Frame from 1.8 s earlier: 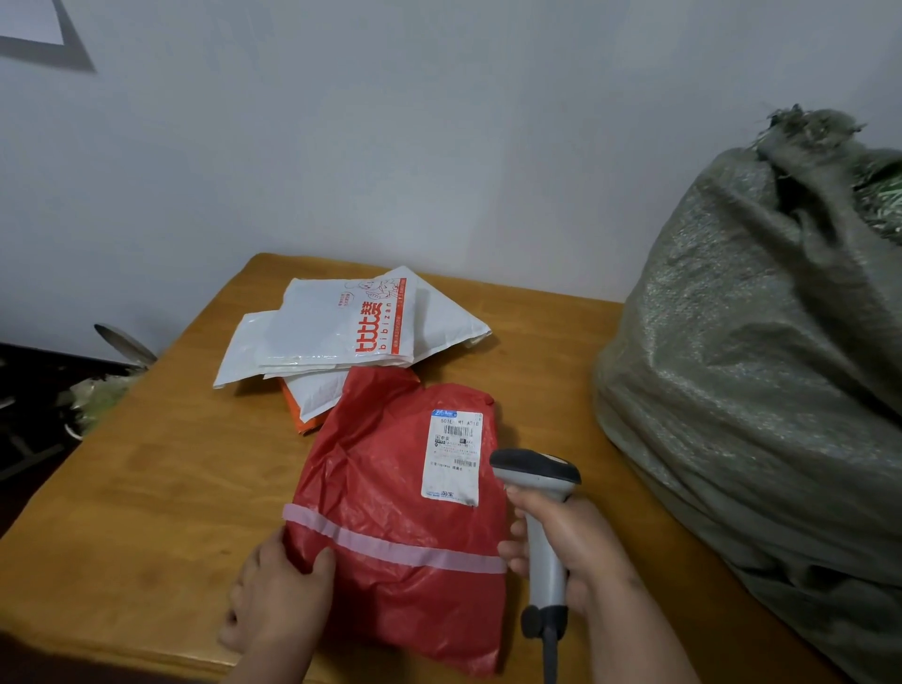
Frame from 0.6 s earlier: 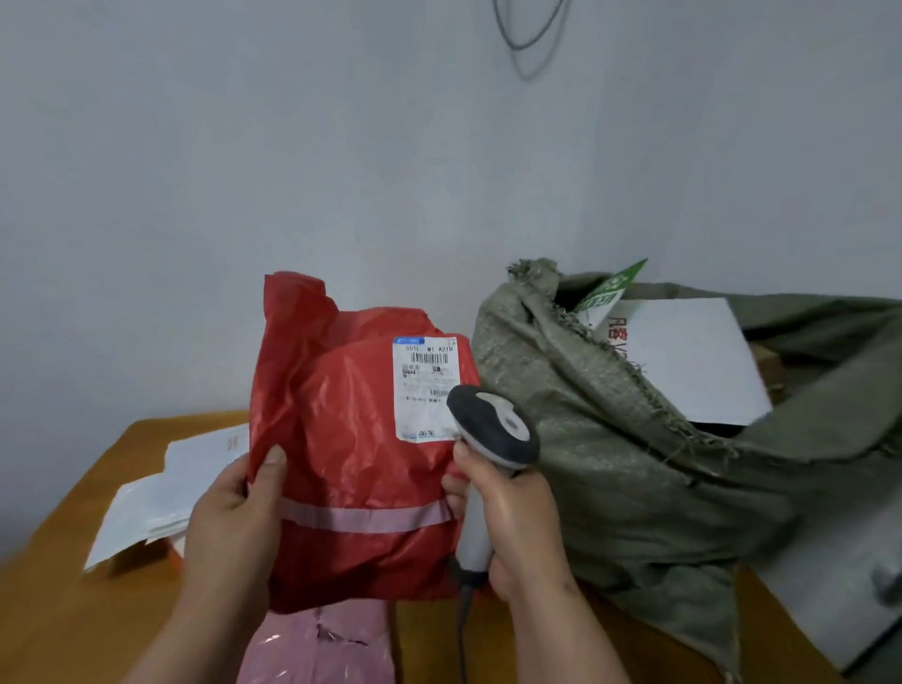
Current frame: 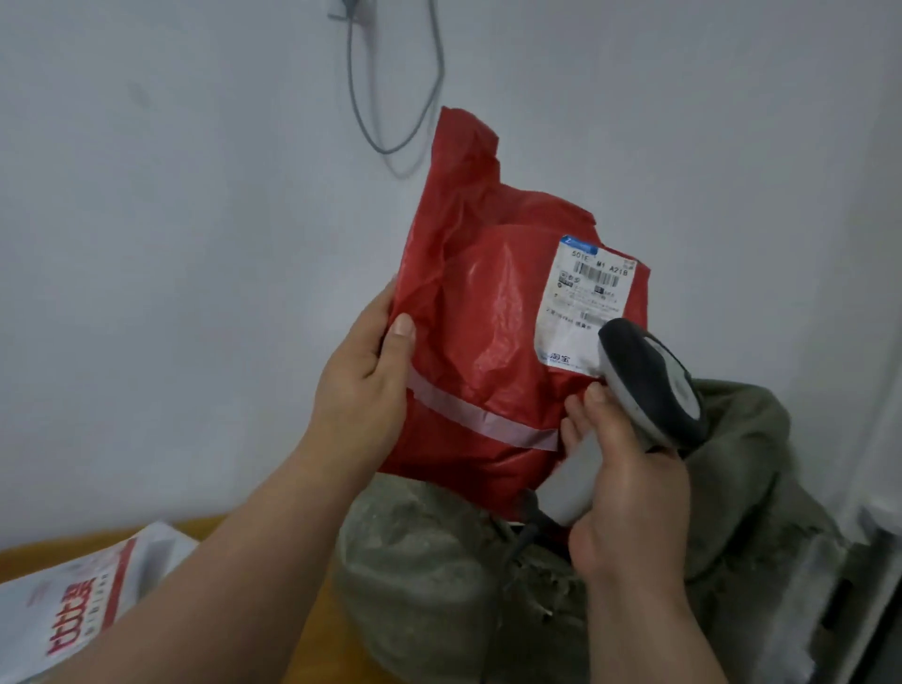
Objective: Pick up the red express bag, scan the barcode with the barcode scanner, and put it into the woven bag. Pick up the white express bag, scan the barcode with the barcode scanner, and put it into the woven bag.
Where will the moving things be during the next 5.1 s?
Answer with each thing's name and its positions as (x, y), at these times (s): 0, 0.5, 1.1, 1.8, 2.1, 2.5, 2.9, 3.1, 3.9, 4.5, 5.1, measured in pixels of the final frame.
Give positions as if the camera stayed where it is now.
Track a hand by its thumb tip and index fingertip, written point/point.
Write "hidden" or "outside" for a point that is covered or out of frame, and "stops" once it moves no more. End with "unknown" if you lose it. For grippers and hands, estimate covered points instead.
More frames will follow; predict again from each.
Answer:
red express bag: (500, 331) (531, 444) (554, 427) stops
barcode scanner: (620, 430) (643, 442) (442, 490) (136, 634) (126, 608) (138, 607) (143, 605) (147, 589) (145, 565) (13, 644) outside
white mailer with red cartoon print: (59, 613) (59, 613) (59, 613) (59, 613) (59, 613) (58, 649) (75, 640) (74, 601) (45, 617) outside outside
left hand: (402, 313)/(406, 268) (510, 453)/(482, 421) (321, 503)/(306, 481) outside outside (84, 631)/(33, 591) (69, 636)/(59, 597) (9, 601)/(21, 578) outside outside outside
right hand: (580, 389)/(587, 386) (617, 411)/(624, 421) (403, 472)/(403, 480) (75, 627)/(105, 629) (75, 605)/(93, 606) (99, 606)/(112, 605) (109, 600)/(121, 597) (118, 587)/(123, 595) (105, 561)/(109, 571) outside outside

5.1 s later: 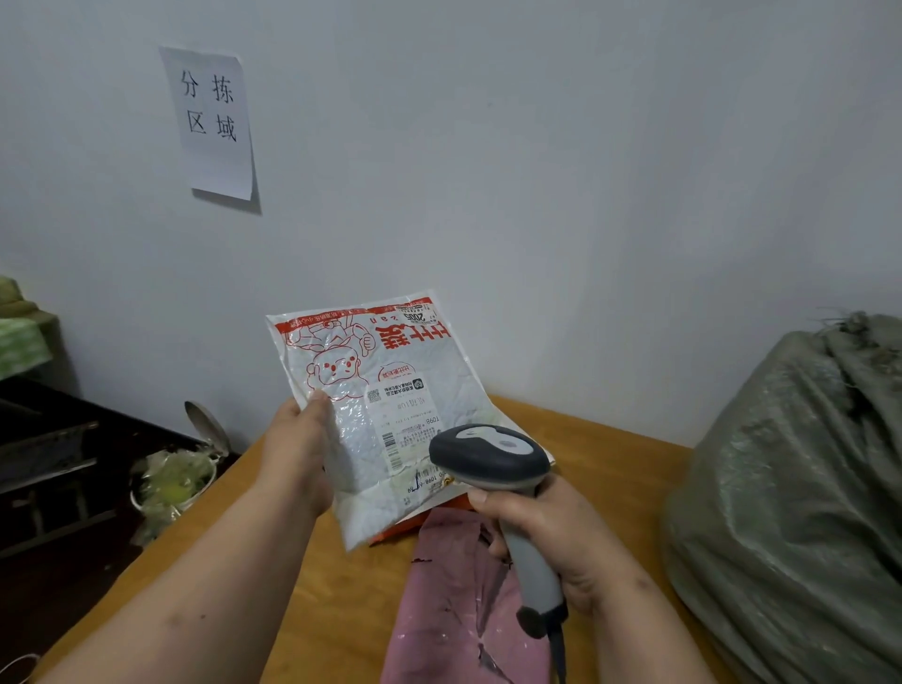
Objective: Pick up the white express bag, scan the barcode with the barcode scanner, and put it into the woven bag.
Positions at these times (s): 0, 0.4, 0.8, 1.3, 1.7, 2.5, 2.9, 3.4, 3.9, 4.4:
barcode scanner: (507, 511) (512, 540) (515, 547) (522, 552) (583, 537) outside outside outside (620, 534) (491, 485)
white mailer with red cartoon print: (383, 412) (373, 407) (373, 407) (379, 407) (421, 367) outside outside outside hidden hidden
left hand: (323, 391)/(332, 392) (309, 390)/(317, 392) (306, 388)/(315, 389) (315, 385)/(324, 386) (374, 356)/(374, 355) outside outside (746, 433)/(733, 413) (467, 512)/(454, 506) (387, 496)/(367, 481)
right hand: (458, 497)/(467, 496) (469, 531)/(468, 520) (465, 539)/(470, 525) (474, 546)/(473, 528) (532, 511)/(540, 499) outside outside outside (584, 511)/(583, 518) (463, 471)/(466, 482)

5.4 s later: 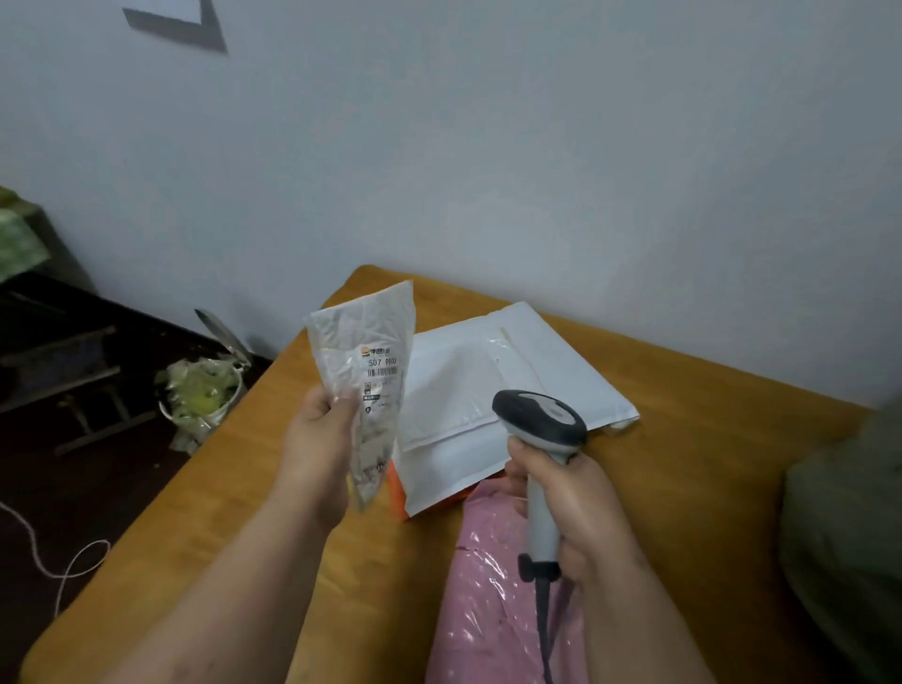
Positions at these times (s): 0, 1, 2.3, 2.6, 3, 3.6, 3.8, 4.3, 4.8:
barcode scanner: (541, 468) (801, 580) outside outside outside hidden hidden hidden hidden
white bubble mailer with 200 sticker: (366, 381) (586, 484) (524, 476) (560, 494) (801, 531) hidden hidden hidden hidden
left hand: (350, 389)/(360, 380) (504, 525)/(520, 458) (453, 492)/(463, 448) (469, 504)/(477, 464) (625, 495)/(646, 470) outside unknown
right hand: (504, 441)/(509, 448) (741, 530)/(736, 512) outside/(642, 632) outside/(690, 637) outside unknown

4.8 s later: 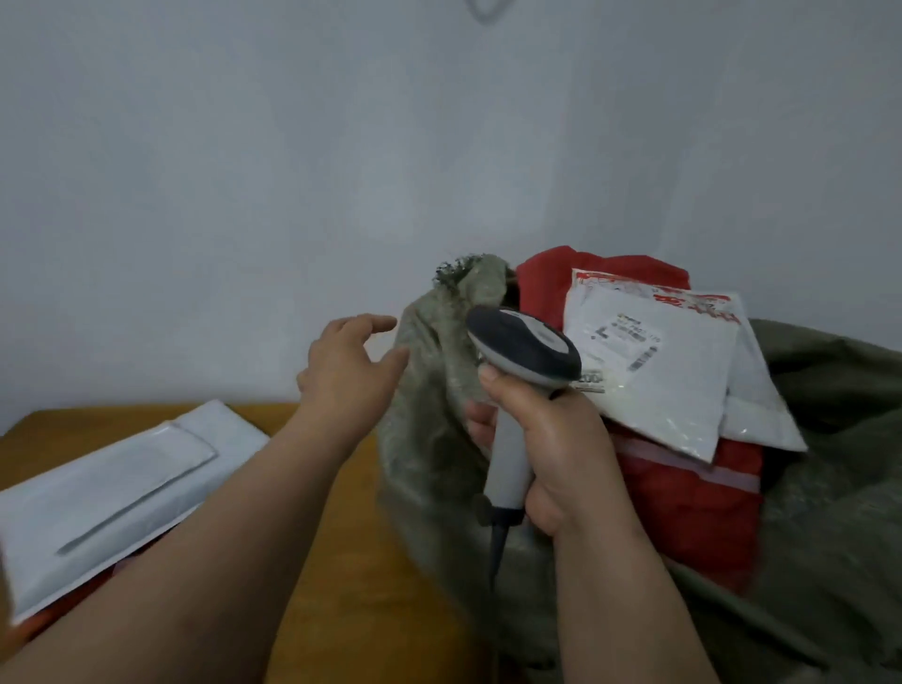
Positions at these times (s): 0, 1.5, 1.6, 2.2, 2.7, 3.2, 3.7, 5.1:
barcode scanner: (517, 402) (126, 517) (129, 514) (121, 492) (91, 476) (103, 488) (11, 493) outside
small white mailer with teal label: (120, 482) (120, 482) (116, 498) (57, 434) (51, 461) (22, 469) outside outside
left hand: (402, 337)/(394, 316) (85, 543)/(67, 498) (86, 540)/(76, 500) outside/(2, 449) outside outside outside outside
right hand: (473, 370)/(480, 362) (94, 515)/(103, 517) (97, 512)/(108, 514) (91, 479)/(111, 476) (43, 469)/(73, 458) (52, 484)/(77, 468) outside outside

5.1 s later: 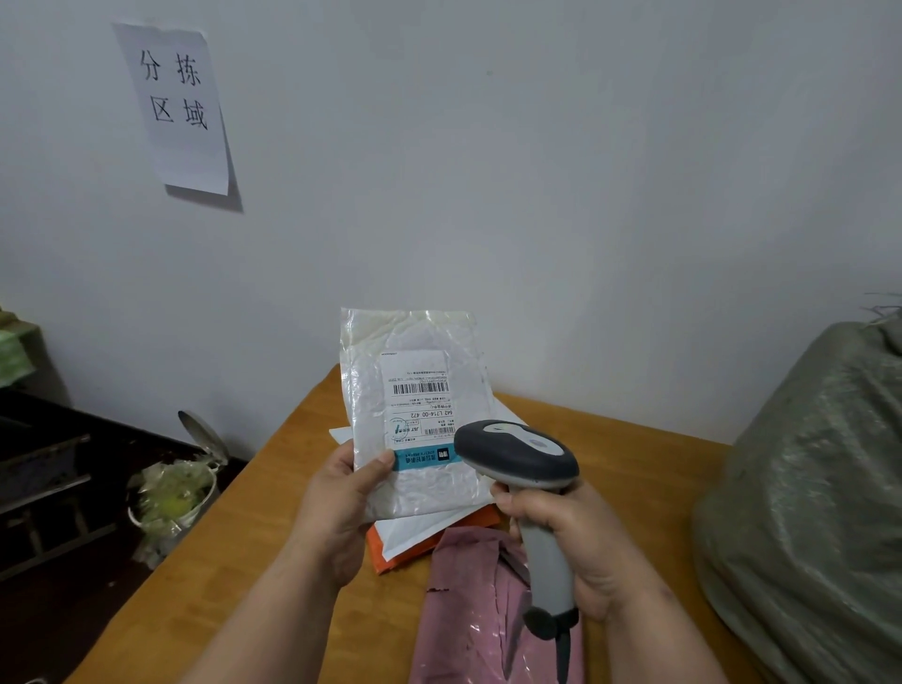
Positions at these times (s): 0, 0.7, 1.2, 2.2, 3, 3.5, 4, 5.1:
barcode scanner: (530, 505) (755, 553) outside outside outside (834, 585) (584, 532) (518, 496)
small white mailer with teal label: (417, 412) (640, 457) outside outside outside outside hidden hidden
large white Vancl mailer: (409, 530) (409, 530) (409, 530) (409, 530) (409, 530) (409, 530) (409, 530) (456, 413)
green woven sack: (806, 508) (806, 508) (806, 508) outside (738, 516) stops
left hand: (392, 451)/(396, 437) (573, 500)/(571, 465) (777, 474)/(807, 479) outside outside/(882, 358) (558, 484)/(543, 452) (431, 528)/(421, 513) (407, 488)/(416, 458)
right hand: (484, 505)/(485, 494) (704, 533)/(708, 515) outside outside outside (759, 543)/(765, 539) (547, 509)/(554, 512) (492, 483)/(496, 488)

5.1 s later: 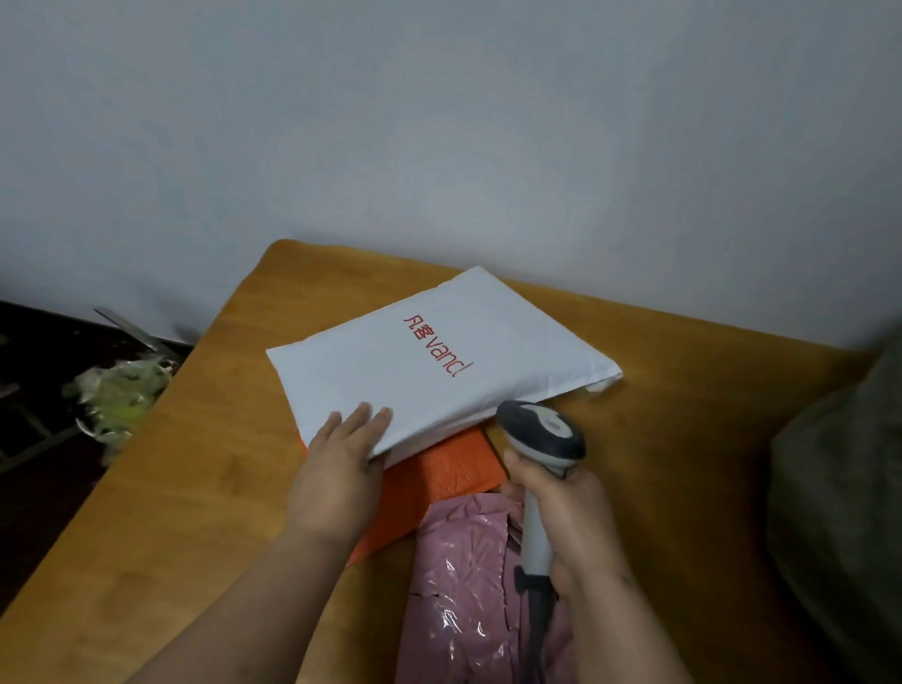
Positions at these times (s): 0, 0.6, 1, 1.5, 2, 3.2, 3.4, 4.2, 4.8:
barcode scanner: (540, 479) (645, 463) (610, 508) (537, 522) (522, 513) (560, 552) (564, 558) (746, 654) hidden
large white Vancl mailer: (437, 360) (428, 275) (431, 494) (401, 510) (396, 499) (402, 490) (401, 496) (373, 546) hidden
left hand: (373, 450)/(383, 404) (331, 401)/(354, 398) (344, 538)/(356, 557) (389, 585)/(363, 571) (377, 595)/(352, 548) (393, 599)/(351, 547) (392, 602)/(350, 555) outside/(293, 587) unknown
right hand: (499, 457)/(504, 465) (601, 426)/(615, 427) (567, 471)/(568, 475) (491, 495)/(496, 502) (477, 492)/(475, 489) (500, 520)/(499, 529) (505, 524)/(503, 533) (669, 627)/(679, 614) unknown

